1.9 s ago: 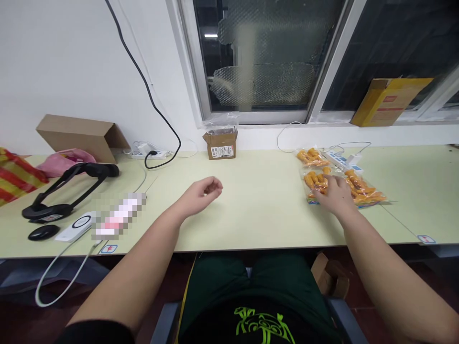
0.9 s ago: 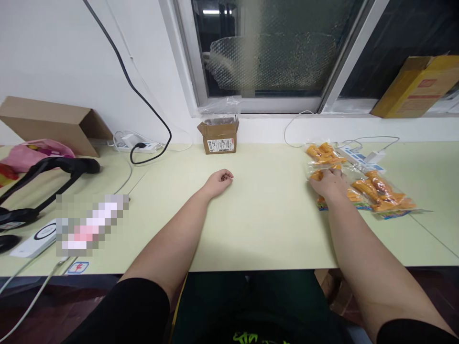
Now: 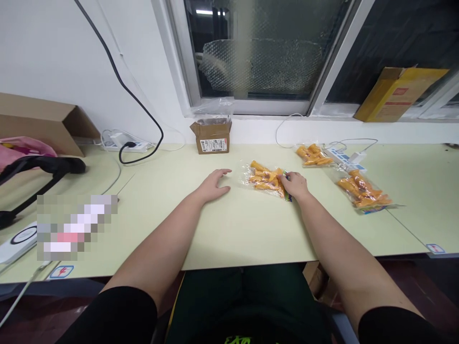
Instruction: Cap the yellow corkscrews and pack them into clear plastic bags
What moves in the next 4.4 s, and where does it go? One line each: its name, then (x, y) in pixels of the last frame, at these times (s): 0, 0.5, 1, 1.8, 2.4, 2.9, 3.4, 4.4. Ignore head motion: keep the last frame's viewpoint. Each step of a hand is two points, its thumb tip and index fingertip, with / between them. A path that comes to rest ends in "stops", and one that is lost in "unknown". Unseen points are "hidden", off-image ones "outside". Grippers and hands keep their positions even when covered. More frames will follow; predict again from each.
clear plastic bag with colorful header: (264, 180) (255, 181) (262, 175) (265, 168) (295, 167) (315, 165) (255, 170) (250, 180)
left hand: (229, 188)/(231, 173) (235, 191)/(236, 181) (234, 188)/(231, 172) (228, 185)/(230, 176) (227, 183)/(229, 178) (227, 182)/(228, 175) (227, 174)/(222, 161) (226, 171)/(216, 159)
right hand: (280, 175)/(284, 177) (273, 183)/(277, 174) (282, 171)/(284, 168) (282, 150)/(290, 146) (309, 149)/(317, 146) (349, 157)/(352, 154) (278, 164)/(282, 167) (272, 172)/(276, 175)

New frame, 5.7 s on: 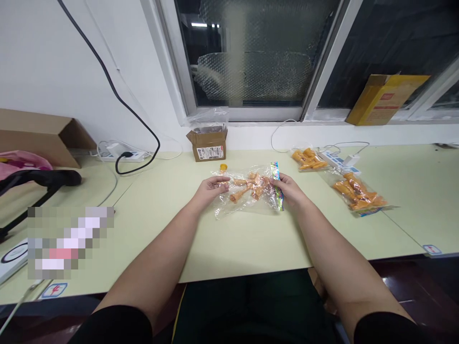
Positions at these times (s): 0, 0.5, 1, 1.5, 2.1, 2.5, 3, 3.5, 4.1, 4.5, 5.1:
clear plastic bag with colorful header: (247, 192) (248, 187) (244, 173) (246, 176) (256, 166) (251, 163) (250, 160) stops
clear plastic bag with colorful header: (310, 160) (310, 160) (310, 160) (310, 160) (310, 160) (310, 160) (310, 160) (312, 161) (298, 166) (292, 176) (293, 176)
yellow T-handle corkscrew: (223, 171) (223, 171) (223, 171) (223, 171) (223, 171) (223, 171) (223, 171) (223, 171) (223, 171) (218, 181) (222, 183)
left hand: (230, 186)/(230, 181) (225, 185)/(224, 177) (229, 191)/(225, 174) (227, 191)/(220, 167) (222, 189)/(220, 179) (222, 190)/(221, 182) (222, 190)/(223, 185) (222, 191)/(224, 186) (221, 191)/(223, 183) (220, 189)/(220, 184) (216, 193)/(221, 188)
right hand: (268, 180)/(270, 181) (270, 178)/(274, 179) (269, 181)/(274, 171) (271, 180)/(270, 176) (273, 169)/(276, 167) (268, 167)/(269, 161) (266, 165)/(264, 167) (296, 174)/(297, 171) (296, 175)/(299, 178) (295, 176)/(308, 178) (301, 178)/(297, 172)

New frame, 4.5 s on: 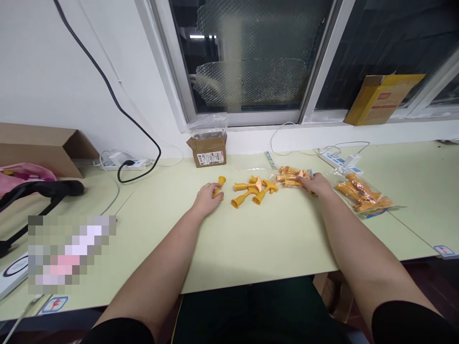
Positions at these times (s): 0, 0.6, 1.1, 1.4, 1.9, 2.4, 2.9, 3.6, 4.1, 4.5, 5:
clear plastic bag with colorful header: (293, 178) (293, 179) (273, 182) (260, 183) (257, 181) (263, 177) (262, 174) (257, 167) (250, 158) (257, 150) (288, 135)
left hand: (222, 193)/(221, 188) (218, 197)/(223, 193) (226, 192)/(225, 184) (237, 202)/(233, 183) (239, 207)/(236, 184) (237, 205)/(236, 184) (237, 204)/(236, 184) (238, 205)/(235, 182) (238, 205)/(236, 183) (237, 204)/(236, 186) (236, 204)/(237, 190)
right hand: (297, 178)/(309, 179) (303, 180)/(299, 174) (284, 181)/(279, 175) (272, 170)/(272, 174) (269, 161)/(274, 165) (275, 155)/(279, 161) (270, 150)/(277, 155) (263, 146)/(268, 150) (258, 138)/(266, 141) (264, 133)/(272, 136) (307, 116)/(311, 118)

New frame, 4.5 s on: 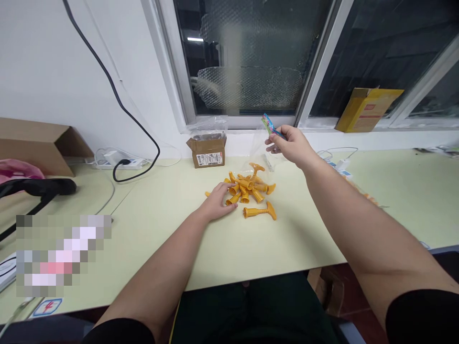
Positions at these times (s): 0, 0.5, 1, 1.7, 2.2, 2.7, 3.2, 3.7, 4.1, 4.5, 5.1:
clear plastic bag with colorful header: (261, 151) (287, 139) (256, 177) (250, 191) (249, 199) (245, 196) (255, 185) (245, 174) (250, 174) (247, 168) (248, 175)
left hand: (236, 204)/(235, 186) (235, 204)/(236, 190) (213, 177)/(220, 173) (224, 185)/(211, 181) (223, 180)/(219, 180) (216, 175)/(213, 177) (231, 189)/(218, 174) (226, 183)/(222, 179) (227, 186)/(223, 175) (228, 189)/(219, 171) (227, 194)/(219, 173)
right hand: (264, 136)/(271, 139) (303, 122)/(306, 124) (277, 163)/(282, 163) (272, 180)/(273, 185) (269, 182)/(268, 187) (274, 179)/(270, 188) (278, 173)/(275, 180) (270, 184)/(274, 175) (276, 179)/(282, 174) (270, 185)/(276, 176) (272, 185)/(269, 180)

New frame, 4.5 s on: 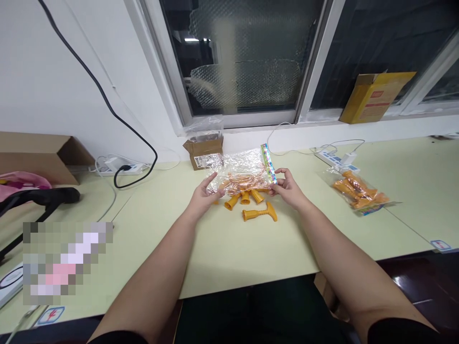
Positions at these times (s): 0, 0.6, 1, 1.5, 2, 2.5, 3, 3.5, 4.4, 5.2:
clear plastic bag with colorful header: (242, 170) (243, 176) (260, 141) (249, 152) (249, 158) stops
clear plastic bag with colorful header: (359, 190) (359, 190) (359, 190) (359, 190) (359, 190) (359, 190) (359, 190) (352, 187) (286, 203) (289, 183)
left hand: (225, 192)/(217, 173) (225, 197)/(217, 175) (221, 193)/(209, 170) (224, 197)/(217, 181) (224, 200)/(219, 187) (224, 199)/(219, 188) (224, 199)/(219, 188) (226, 198)/(224, 191) (227, 200)/(230, 194) (227, 200)/(230, 196)
right hand: (269, 185)/(276, 175) (271, 186)/(268, 179) (283, 165)/(283, 159) (272, 165)/(270, 157) (269, 166)/(267, 163) (268, 169)/(268, 162) (272, 176)/(273, 168) (333, 188)/(350, 180) (308, 204)/(312, 210) (297, 167)/(307, 168)

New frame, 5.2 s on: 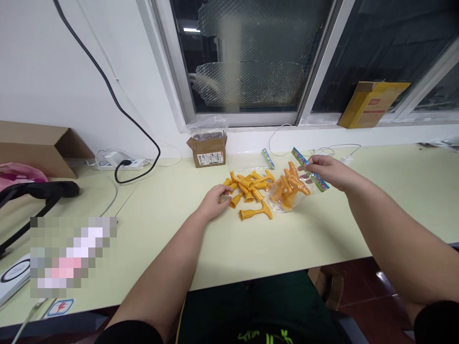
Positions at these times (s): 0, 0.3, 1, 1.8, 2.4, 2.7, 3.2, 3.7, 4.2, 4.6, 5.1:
clear plastic bag with colorful header: (293, 183) (294, 181) (308, 170) (340, 144) (270, 156) (245, 182) (246, 193) (247, 196) (247, 198) (247, 195) (245, 182)
left hand: (230, 198)/(232, 194) (229, 200)/(233, 194) (230, 199)/(233, 195) (229, 198)/(232, 195) (231, 192)/(229, 185) (205, 175)/(215, 174) (225, 185)/(216, 173) (228, 188)/(225, 188) (228, 190)/(223, 176) (228, 191)/(221, 172) (223, 186)/(211, 166)
right hand: (300, 168)/(309, 170) (299, 164)/(310, 164) (318, 153)/(320, 156) (353, 132)/(354, 137) (301, 155)/(303, 159) (273, 173)/(276, 178) (270, 183)/(276, 174) (271, 191)/(265, 188) (275, 194)/(266, 182) (271, 187)/(267, 175) (270, 186)/(264, 181)

